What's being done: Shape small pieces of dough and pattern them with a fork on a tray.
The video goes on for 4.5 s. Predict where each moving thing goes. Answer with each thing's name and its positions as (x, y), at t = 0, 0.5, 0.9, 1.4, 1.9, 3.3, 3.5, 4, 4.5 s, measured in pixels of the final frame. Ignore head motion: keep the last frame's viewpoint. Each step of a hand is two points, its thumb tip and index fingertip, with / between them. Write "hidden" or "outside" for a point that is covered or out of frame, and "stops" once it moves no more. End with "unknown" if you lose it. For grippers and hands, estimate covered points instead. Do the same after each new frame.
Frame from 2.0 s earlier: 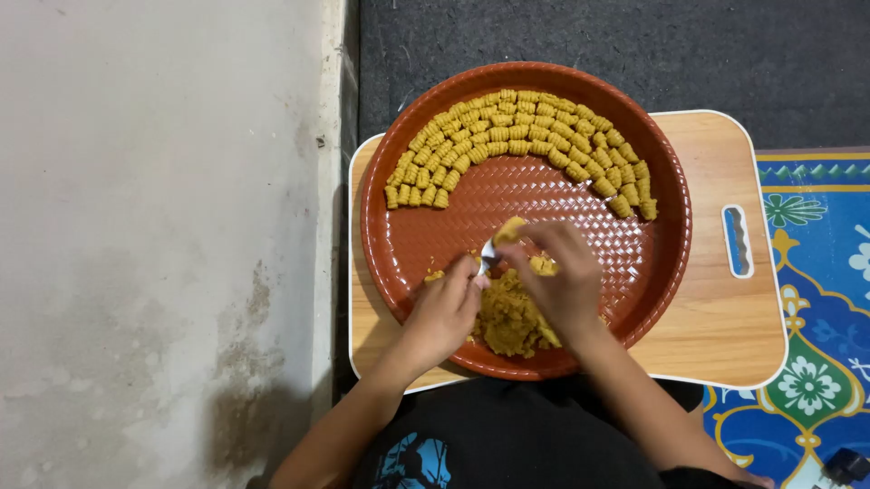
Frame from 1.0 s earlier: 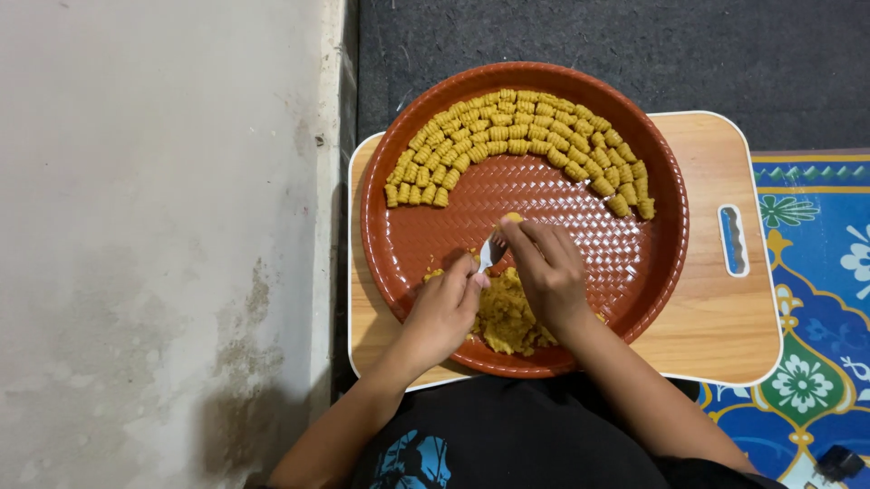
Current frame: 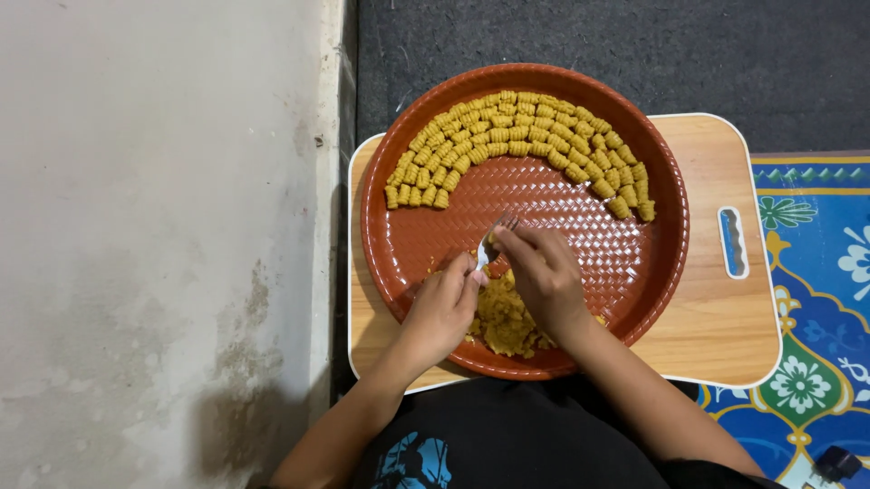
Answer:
metal fork: (481, 264) (477, 260) (478, 262) (447, 297) (436, 300) (426, 312) (441, 307) (453, 298) (392, 347)
small yellow dough piece: (492, 239) (500, 228) (498, 228) (490, 175) (459, 203) stops
loose yellow dough scrap: (433, 278) (433, 278) (433, 278) (433, 278) (433, 278) (438, 277) (475, 265) hidden hidden
left hand: (478, 271)/(479, 275) (474, 270)/(476, 279) (475, 277)/(478, 286) (433, 312)/(437, 320) (434, 307)/(428, 308) (415, 316)/(412, 315) (433, 316)/(433, 306) (421, 312)/(438, 295) (470, 299)/(470, 290)
right hand: (501, 247)/(499, 226) (511, 240)/(513, 212) (499, 243)/(505, 213) (491, 185)/(485, 171) (470, 200)/(457, 193) (452, 280)/(425, 273) (486, 266)/(477, 246) (538, 290)/(525, 284) (542, 284)/(530, 278)

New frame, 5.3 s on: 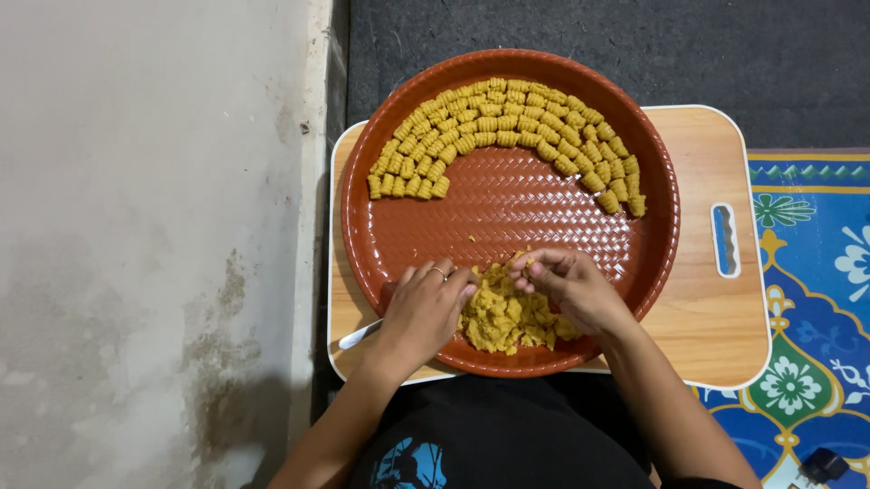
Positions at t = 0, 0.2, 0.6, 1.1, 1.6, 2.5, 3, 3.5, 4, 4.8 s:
small yellow dough piece: (523, 268) (516, 273) (524, 276) (519, 275) hidden hidden hidden hidden hidden (540, 238)
left hand: (471, 288)/(467, 280) (474, 277)/(470, 271) (499, 281)/(491, 269) (521, 282)/(505, 271) (520, 281)/(528, 285) (511, 253)/(548, 227) (476, 267)/(495, 210) (451, 332)/(465, 231) (478, 267)/(549, 229) (517, 217)/(509, 171)
right hand: (530, 267)/(514, 268) (523, 273)/(507, 269) (522, 283)/(507, 265) (520, 284)/(505, 257) (530, 280)/(520, 269) (512, 288)/(509, 277) (485, 289)/(462, 240) (449, 323)/(440, 269) (457, 332)/(429, 281) (561, 210)/(527, 180)

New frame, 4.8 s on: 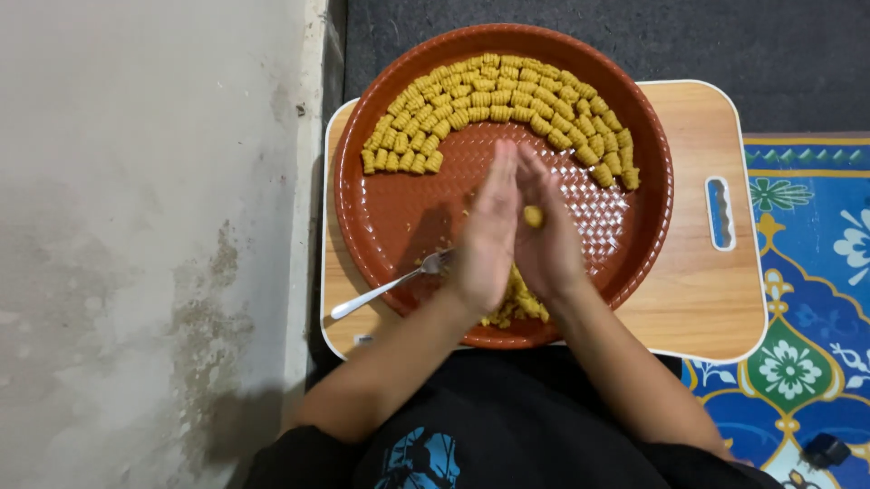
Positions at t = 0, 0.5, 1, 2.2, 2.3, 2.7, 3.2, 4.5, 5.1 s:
metal fork: (391, 284) (428, 273) (425, 264) (467, 271) (471, 271) (472, 266) (475, 265) (488, 267) (488, 269)
small yellow dough piece: (533, 216) (537, 221) (529, 233) (494, 266) (496, 266) (499, 258) (505, 253) (517, 247) (514, 250)
left hand: (509, 190)/(502, 147) (425, 277)/(410, 279) (417, 266)/(404, 275) (463, 269)/(451, 273) (466, 272)/(451, 278) (463, 268)/(452, 283) (468, 272)/(458, 279) (482, 274)/(473, 278) (482, 276)/(472, 284)
right hand: (553, 186)/(521, 159) (548, 207)/(524, 210) (529, 232)/(518, 220) (501, 275)/(496, 258) (505, 275)/(497, 259) (502, 277)/(497, 250) (510, 266)/(505, 236) (507, 243)/(511, 211) (520, 235)/(516, 205)

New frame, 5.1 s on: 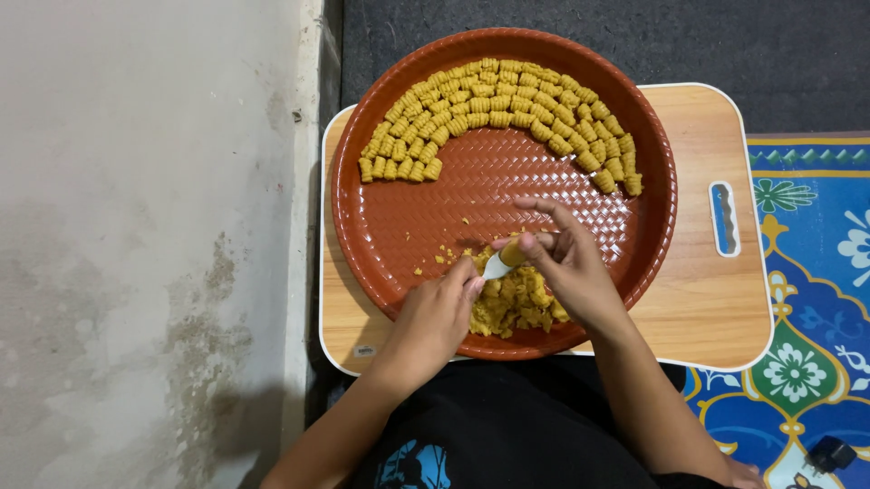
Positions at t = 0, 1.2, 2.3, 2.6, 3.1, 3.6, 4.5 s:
small yellow dough piece: (514, 253) (515, 258) (515, 245) (514, 246) (510, 227) (509, 223) (508, 221)
left hand: (481, 279)/(472, 287) (477, 289)/(468, 295) (482, 284)/(474, 288) (483, 291)/(481, 302) stops
right hand: (520, 237)/(515, 206) (516, 289)/(496, 251) (517, 232)/(497, 243) (520, 224)/(496, 241) (493, 251)/(503, 235) (503, 239)/(505, 226) (519, 247)/(505, 218)

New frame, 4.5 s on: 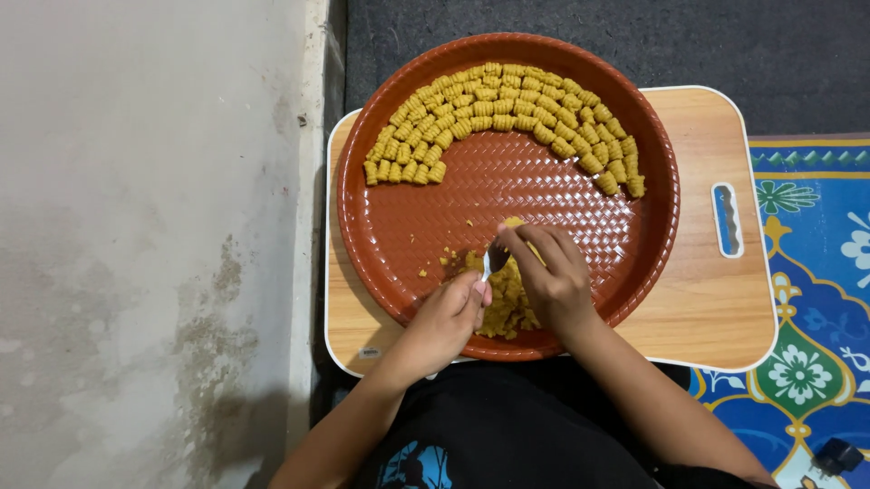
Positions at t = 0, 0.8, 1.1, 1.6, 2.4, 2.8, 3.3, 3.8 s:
metal fork: (485, 273) (484, 272) (485, 274) (477, 271) (439, 294) (435, 293) stops
small yellow dough piece: (511, 224) (499, 242) (503, 239) (515, 201) (451, 156) stops
left hand: (484, 284)/(485, 304) (483, 284)/(484, 303) (483, 289)/(487, 304) (473, 288)/(474, 310) (427, 306)/(427, 316) (423, 302)/(421, 313) (417, 292)/(415, 297) (424, 298)/(415, 300)
right hand: (522, 251)/(508, 221) (509, 247)/(504, 225) (508, 242)/(509, 217) (511, 217)/(507, 196) (463, 162)/(452, 155) (506, 290)/(485, 269) (529, 306)/(505, 277) (531, 256)/(517, 242)

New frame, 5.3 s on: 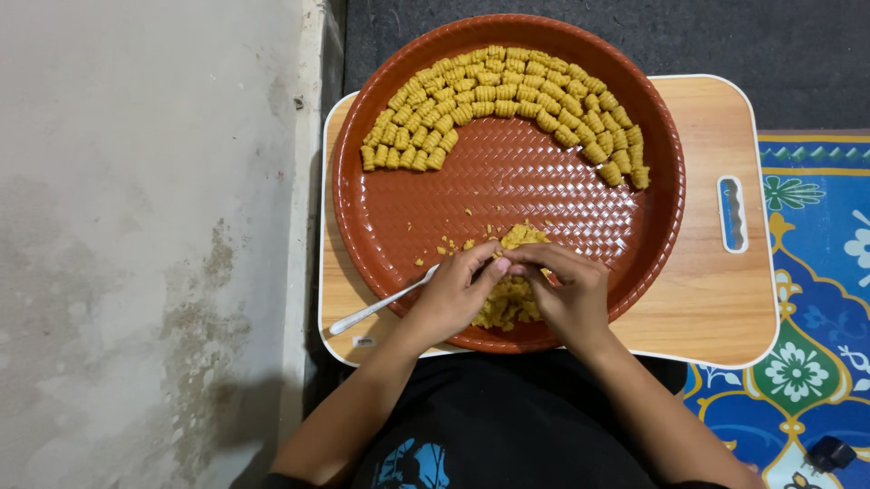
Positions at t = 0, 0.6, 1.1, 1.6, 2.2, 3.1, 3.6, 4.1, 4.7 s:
small yellow dough piece: (503, 258) (536, 260) (535, 259) (529, 256) (528, 257) (519, 260) (528, 246) (543, 253) hidden
left hand: (510, 262)/(511, 267) (492, 278)/(479, 292) (481, 282)/(481, 285) (472, 276)/(475, 285) (469, 271)/(476, 279) (511, 252)/(500, 266) (506, 265)/(493, 276) (490, 286)/(480, 296) (498, 213)/(531, 188)
right hand: (518, 265)/(511, 249) (538, 256)/(528, 251) (536, 258)/(527, 256) (529, 268)/(517, 235) (522, 270)/(515, 243) (519, 269)/(512, 246) (528, 251)/(521, 235) (535, 256)/(526, 247) (488, 275)/(491, 251)

